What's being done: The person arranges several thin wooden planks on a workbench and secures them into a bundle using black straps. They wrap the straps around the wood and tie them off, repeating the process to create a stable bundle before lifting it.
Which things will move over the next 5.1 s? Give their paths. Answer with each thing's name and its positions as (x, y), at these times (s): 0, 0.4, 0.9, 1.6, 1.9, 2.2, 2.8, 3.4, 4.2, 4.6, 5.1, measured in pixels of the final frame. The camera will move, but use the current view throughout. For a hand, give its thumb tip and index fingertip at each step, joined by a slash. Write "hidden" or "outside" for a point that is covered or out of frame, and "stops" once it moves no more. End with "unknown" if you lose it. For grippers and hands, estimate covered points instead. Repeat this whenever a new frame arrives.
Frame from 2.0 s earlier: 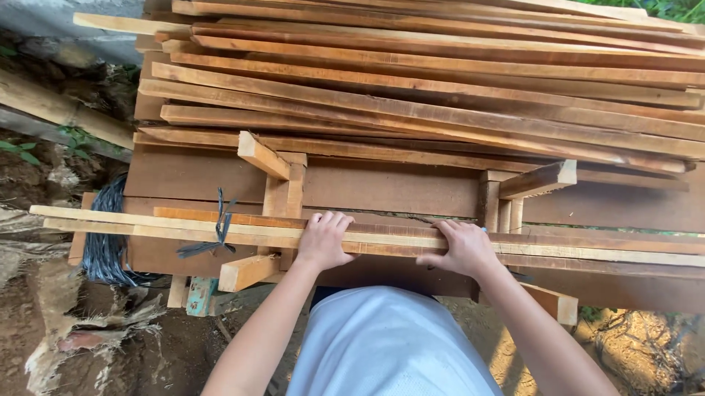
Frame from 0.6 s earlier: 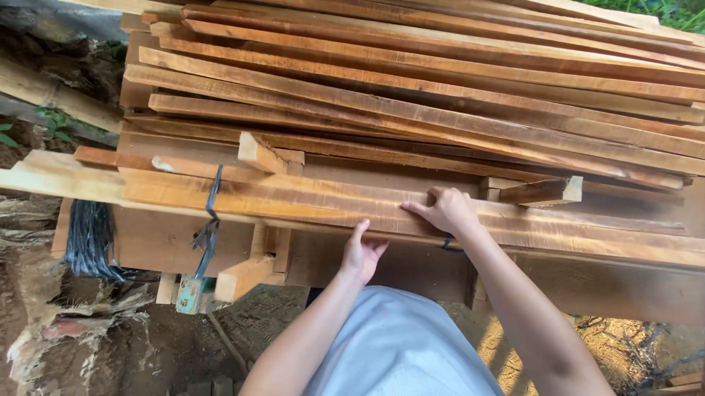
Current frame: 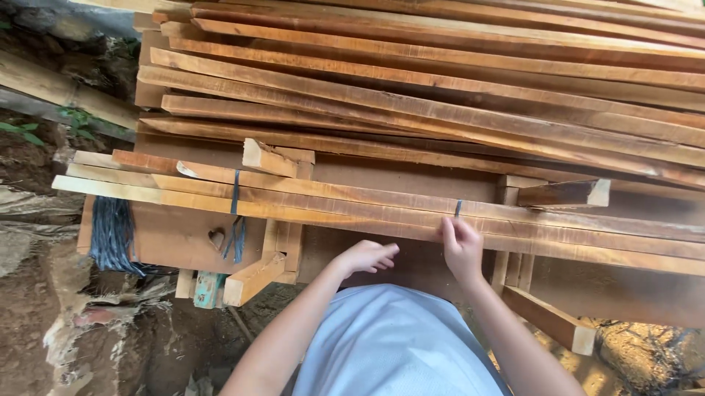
strapped bundle of thin wooden planks: (397, 216) (400, 222) (402, 223) (397, 222) (397, 222) (395, 222) (385, 218) (371, 223) (342, 225) (340, 221) (363, 222)
left hand: (399, 244)/(392, 256) (423, 261)/(426, 198) (411, 251)/(427, 201) (363, 252)/(354, 251) (346, 219)/(347, 236) (311, 211)/(327, 231) (312, 207)/(327, 224) (218, 281)/(230, 281) (166, 218)/(193, 223) (157, 214)/(186, 215) (195, 214)/(227, 221)
right hand: (444, 221)/(437, 231) (510, 233)/(478, 233) (508, 234)/(487, 231) (452, 245)/(441, 253) (439, 250)/(441, 261) (427, 204)/(434, 203) (422, 198)/(435, 202) (254, 234)/(258, 218) (193, 208)/(229, 204) (203, 206)/(236, 204) (214, 222)/(204, 195)

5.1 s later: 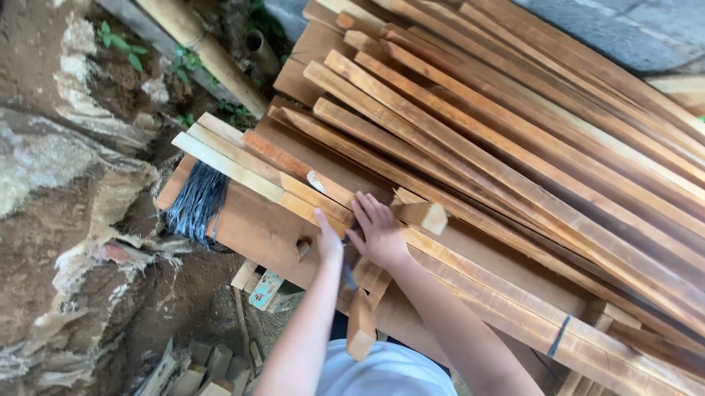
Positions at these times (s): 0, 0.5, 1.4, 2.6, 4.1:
strapped bundle of thin wooden planks: (490, 301) (516, 317) (520, 332) (518, 320) (505, 312)
left hand: (318, 207)/(330, 220) (343, 312)/(351, 312) (488, 309)/(469, 318) (493, 301)/(476, 309) (440, 270)/(418, 277)
right hand: (348, 231)/(353, 203) (481, 324)/(502, 285) (550, 386)/(566, 325) (564, 385)/(583, 323) (573, 342)/(576, 338)

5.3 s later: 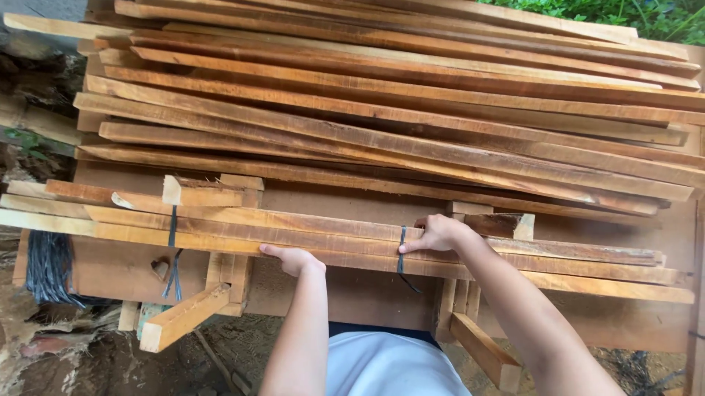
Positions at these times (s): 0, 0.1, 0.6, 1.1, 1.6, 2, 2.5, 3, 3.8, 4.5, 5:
strapped bundle of thin wooden planks: (344, 244) (343, 243) (341, 252) (334, 284) (348, 262) (348, 254) (345, 246) (349, 242) (338, 236) (336, 241) (342, 242)
left hand: (261, 238)/(289, 247) (262, 239)/(288, 247) (252, 257)/(278, 265) (263, 267)/(268, 272) (283, 248)/(284, 247) (281, 242)/(291, 243) (317, 271)/(319, 269) (333, 229)/(328, 221) (280, 206)/(280, 205) (291, 249)/(274, 217) (287, 252)/(273, 216)
right hand: (402, 252)/(420, 236) (402, 247)/(420, 237) (397, 261)/(421, 242) (411, 314)/(414, 281) (424, 297)/(429, 269) (425, 285)/(427, 255) (382, 256)/(405, 232) (399, 221)/(412, 233) (400, 215)/(404, 218) (323, 260)/(333, 223) (373, 266)/(392, 234)

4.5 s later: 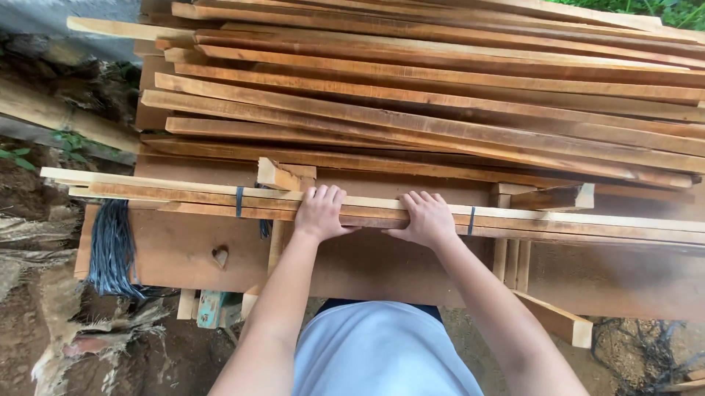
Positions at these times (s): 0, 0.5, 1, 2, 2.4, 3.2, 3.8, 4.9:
strapped bundle of thin wooden planks: (402, 216) (407, 217) (410, 222) (414, 248) (406, 251) (406, 243) (384, 242) (391, 246)
left hand: (355, 226)/(340, 195) (352, 229)/(340, 193) (375, 247)/(340, 213) (379, 239)/(377, 251) (375, 245)/(377, 254) (330, 271)/(339, 270) (207, 245)/(219, 257) (226, 303)/(237, 302)
right hand: (391, 233)/(400, 198) (438, 239)/(456, 207) (439, 249)/(456, 216) (428, 248)/(448, 221) (430, 239)/(447, 240) (404, 220)/(416, 226) (232, 232)/(255, 225) (419, 238)/(425, 217)

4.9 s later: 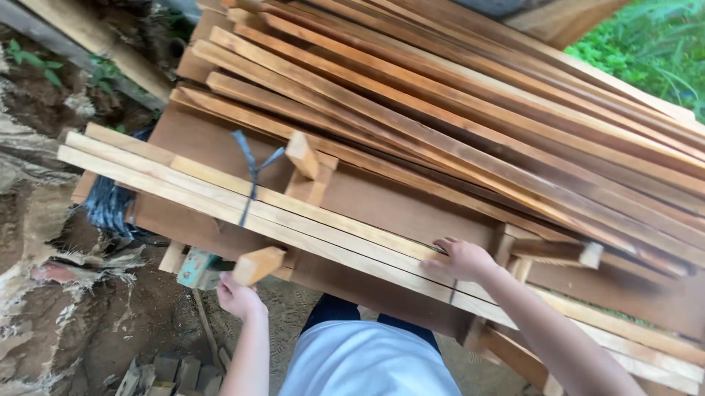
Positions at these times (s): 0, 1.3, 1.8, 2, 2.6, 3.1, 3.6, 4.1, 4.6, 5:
strapped bundle of thin wooden planks: (397, 265) (399, 268) (406, 275) (414, 278) (614, 342) outside outside outside outside outside
left hand: (223, 272)/(233, 274) (331, 235)/(338, 255) (328, 253)/(331, 249) (331, 261)/(332, 254) (552, 315)/(497, 267) outside/(701, 313) outside outside outside outside
right hand: (427, 266)/(436, 247) (454, 288)/(459, 279) (464, 286)/(466, 281) (483, 296)/(485, 289) outside/(704, 355) outside outside outside outside outside

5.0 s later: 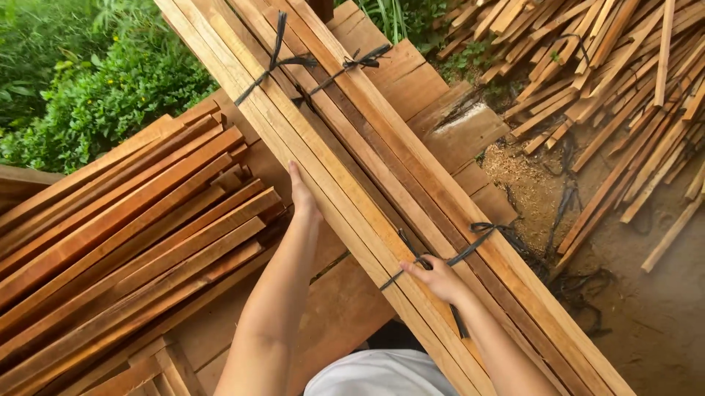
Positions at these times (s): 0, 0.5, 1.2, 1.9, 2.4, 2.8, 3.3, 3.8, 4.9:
strapped bundle of thin wooden planks: (352, 209) (350, 202) (355, 200) (362, 202) (361, 205) (363, 195) (367, 189) (366, 196) outside
left hand: (290, 159)/(304, 172) (299, 149)/(313, 164) (339, 208)/(354, 211) (342, 200)/(350, 209) (376, 222)/(368, 238) (407, 238)/(374, 248) (399, 240)/(390, 249) (404, 247)/(373, 240) outside
right hand: (403, 262)/(421, 261) (398, 258)/(416, 259) (395, 302)/(424, 252) (397, 295)/(415, 252) (446, 229)/(483, 203) (451, 223)/(465, 224) (458, 203)/(470, 215) (458, 205)/(477, 187) outside/(78, 394)

